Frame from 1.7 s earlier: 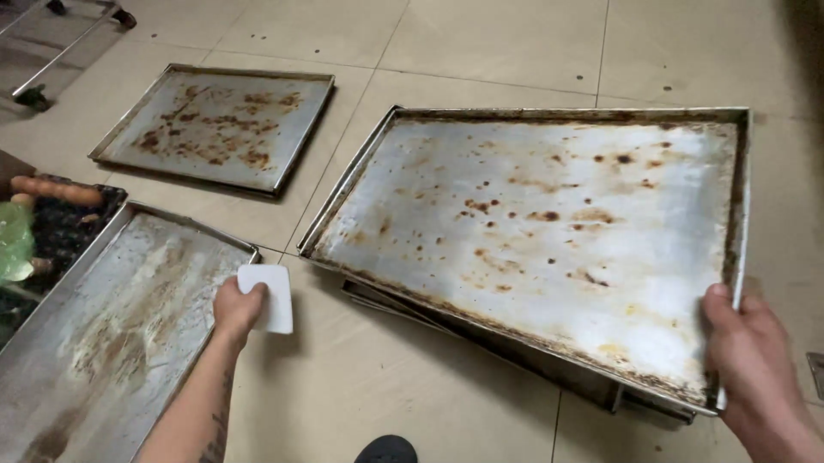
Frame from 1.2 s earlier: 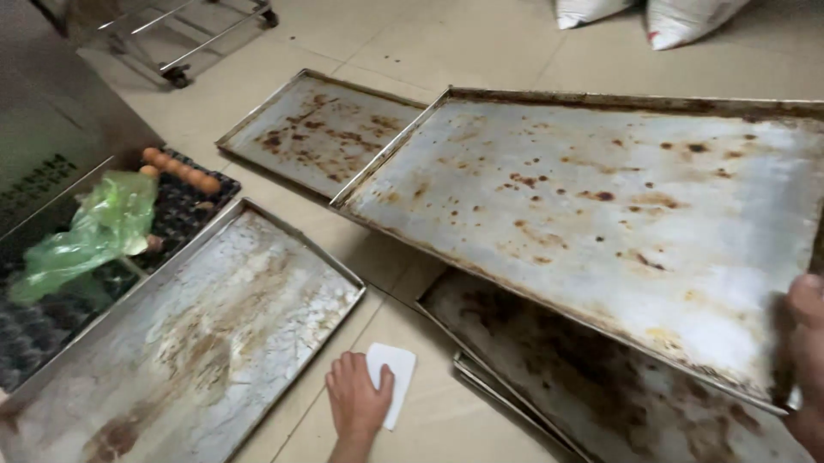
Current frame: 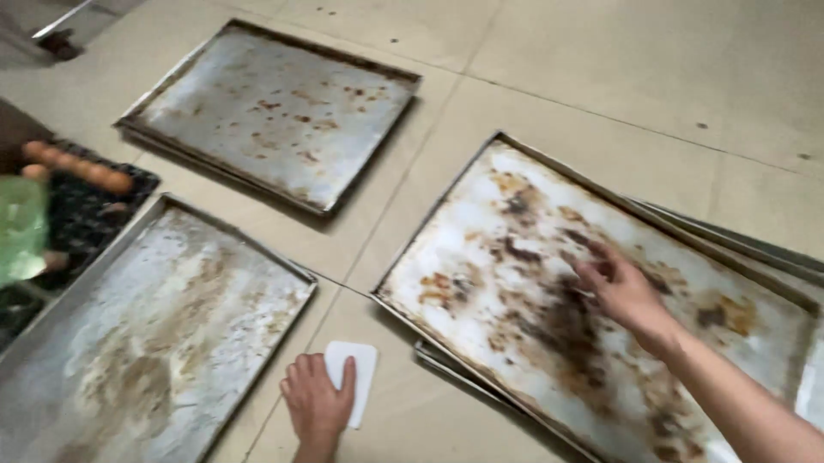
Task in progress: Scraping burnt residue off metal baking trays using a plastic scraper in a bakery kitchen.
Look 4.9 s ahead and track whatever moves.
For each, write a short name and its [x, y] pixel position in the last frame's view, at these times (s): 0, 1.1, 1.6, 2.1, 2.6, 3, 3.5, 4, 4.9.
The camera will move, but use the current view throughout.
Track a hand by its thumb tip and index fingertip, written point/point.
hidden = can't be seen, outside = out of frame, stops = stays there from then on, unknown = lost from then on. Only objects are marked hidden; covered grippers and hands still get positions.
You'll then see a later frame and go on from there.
white plastic scraper: [352, 382] [338, 354] [320, 367] [394, 259] [635, 424] [428, 248] [681, 378] [620, 299] [535, 191]
metal baking tray with dark burnt streaks: [579, 309] outside [623, 322] [571, 323] [579, 319] [598, 327] [577, 313] stops
left hand: [351, 362]/[324, 364] [339, 341]/[311, 342] [314, 350]/[302, 351] [385, 269]/[377, 248] [624, 436]/[620, 409] [436, 261]/[430, 237] [654, 375]/[650, 349] [500, 207]/[499, 199] [537, 198]/[526, 187]
right hand: [581, 268]/[589, 248] outside outside/[814, 421] outside/[741, 450] outside outside outside outside outside

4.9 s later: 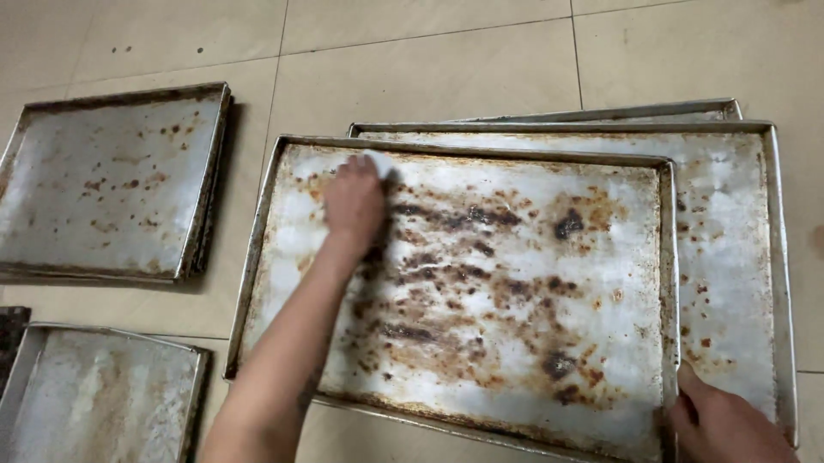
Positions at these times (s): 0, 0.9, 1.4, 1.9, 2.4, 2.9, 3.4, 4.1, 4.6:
white plastic scraper: [375, 167] [547, 215] [639, 178] [641, 393] [645, 440] [468, 364] [646, 407] [669, 374] hidden
metal baking tray with dark burnt streaks: [457, 283] [434, 277] [427, 279] [433, 275] [438, 277] [434, 268] [427, 269] [444, 256] [518, 237]
left hand: [379, 174]/[364, 167] [583, 216]/[561, 196] [618, 180]/[638, 170] [620, 378]/[642, 366] [622, 431]/[630, 408] [476, 358]/[442, 315] [653, 401]/[621, 363] [682, 367]/[663, 327] unknown
right hand: [672, 404]/[679, 383] [668, 398]/[669, 372] [676, 402]/[672, 374] [682, 401]/[662, 376] [676, 401]/[653, 370] [659, 397]/[663, 394] [657, 398]/[655, 402] [772, 367]/[696, 381] outside

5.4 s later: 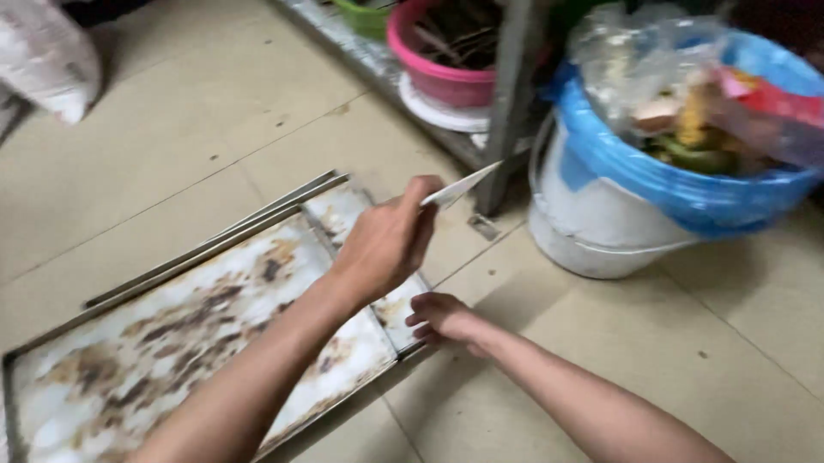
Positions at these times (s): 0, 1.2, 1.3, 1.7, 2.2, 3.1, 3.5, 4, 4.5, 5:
white plastic scraper: [457, 188] outside outside outside outside outside [101, 459] [241, 409] [248, 367] [323, 310]
metal baking tray with dark burnt streaks: [193, 345] [211, 319] [177, 332] outside outside stops
metal baking tray with brown burnt speckles: [350, 221] [350, 221] [350, 221] [350, 221] [350, 221] [289, 329] [296, 323] [292, 319] [289, 318] [286, 317]
left hand: [427, 219]/[433, 188] outside outside outside outside outside [98, 462]/outside [241, 406]/[209, 393] [248, 369]/[227, 356] [317, 321]/[300, 299]
right hand: [413, 308]/[407, 311] [333, 274]/[340, 281] [294, 293]/[302, 300] [28, 427]/[51, 425] outside [442, 311]/[454, 294] [430, 299]/[440, 290] [435, 285]/[443, 277] stops

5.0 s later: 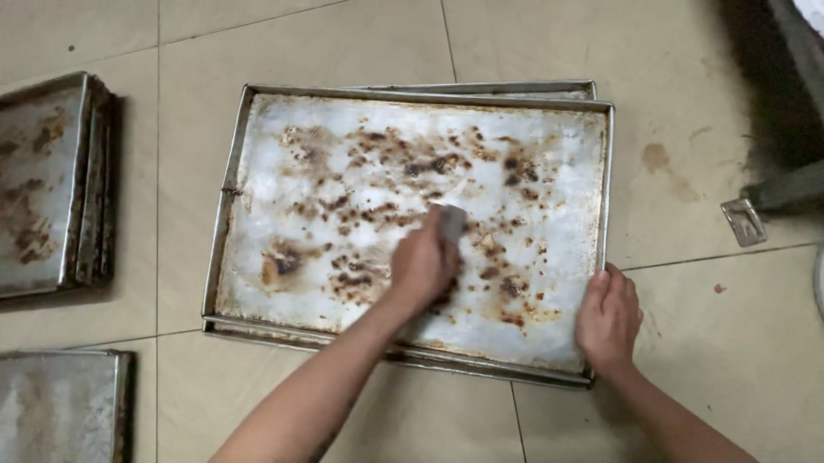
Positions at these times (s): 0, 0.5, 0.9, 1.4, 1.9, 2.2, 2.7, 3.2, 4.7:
white plastic scraper: [448, 231] [459, 207] [445, 204] [449, 247] [456, 255] [440, 248] [516, 257] [327, 184] [376, 107]
left hand: [437, 241]/[427, 205] [459, 216]/[466, 195] [464, 227]/[458, 211] [455, 248]/[449, 231] [457, 250]/[453, 230] [446, 245]/[437, 227] [507, 266]/[500, 236] [316, 181]/[313, 173] [380, 119]/[371, 118]

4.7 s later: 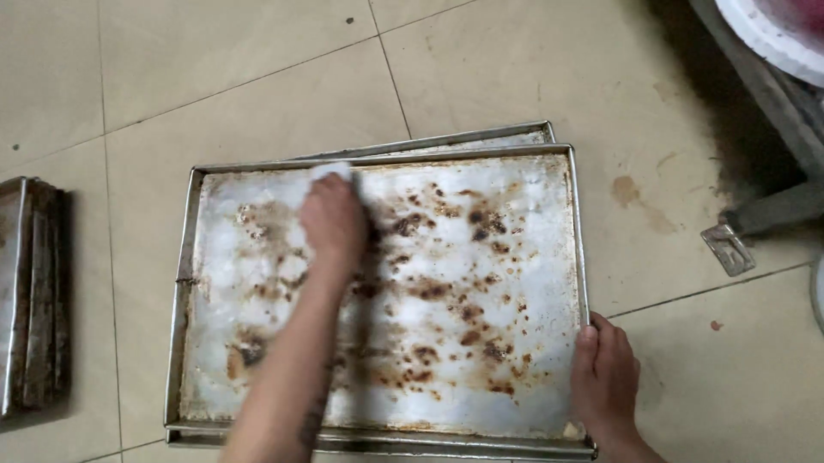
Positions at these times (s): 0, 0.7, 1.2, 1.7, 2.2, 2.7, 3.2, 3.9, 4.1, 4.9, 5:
white plastic scraper: [331, 177] [555, 187] [555, 178] [372, 215] [333, 248] [363, 228] [518, 232] [482, 260] [459, 270] [495, 392] [528, 397]
left hand: [337, 190]/[328, 189] [540, 199]/[556, 180] [545, 195]/[553, 175] [390, 236]/[376, 193] [353, 236]/[338, 218] [382, 229]/[365, 217] [517, 241]/[513, 219] [484, 281]/[475, 264] [472, 283]/[461, 259] [500, 398]/[461, 354] [537, 408]/[492, 357]
right hand: [588, 331]/[590, 318] [589, 333]/[590, 318] [591, 337]/[590, 320] [592, 335]/[591, 320] [593, 334]/[592, 320] [591, 335]/[590, 321] [594, 335]/[593, 321] [596, 338]/[591, 325] [598, 340]/[595, 328] [602, 406]/[598, 411] [601, 404]/[595, 399]

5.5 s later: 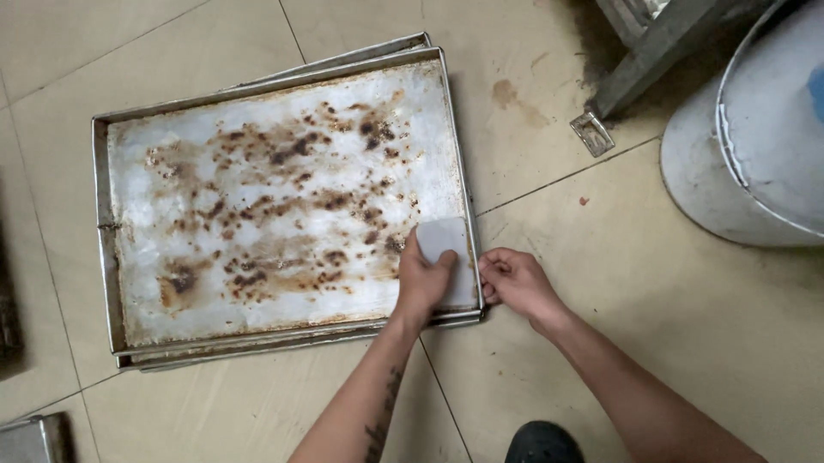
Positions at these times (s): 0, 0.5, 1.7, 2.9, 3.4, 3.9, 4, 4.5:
white plastic scraper: [445, 260] [431, 246] outside [132, 388] [173, 412] [185, 410] [179, 416] [176, 424]
metal baking tray with brown burnt speckles: [283, 208] [283, 214] [318, 200] [31, 190] outside outside stops
left hand: [449, 253]/[434, 228] [437, 238]/[433, 217] outside [119, 393]/[103, 405] [170, 418]/[145, 432] [184, 417]/[159, 431] [175, 417]/[150, 432] [163, 412]/[139, 432]
right hand: [482, 268]/[477, 273] [481, 261]/[471, 267] [565, 261]/[553, 250] [155, 148]/[164, 140] outside outside outside [443, 220]/[460, 189]

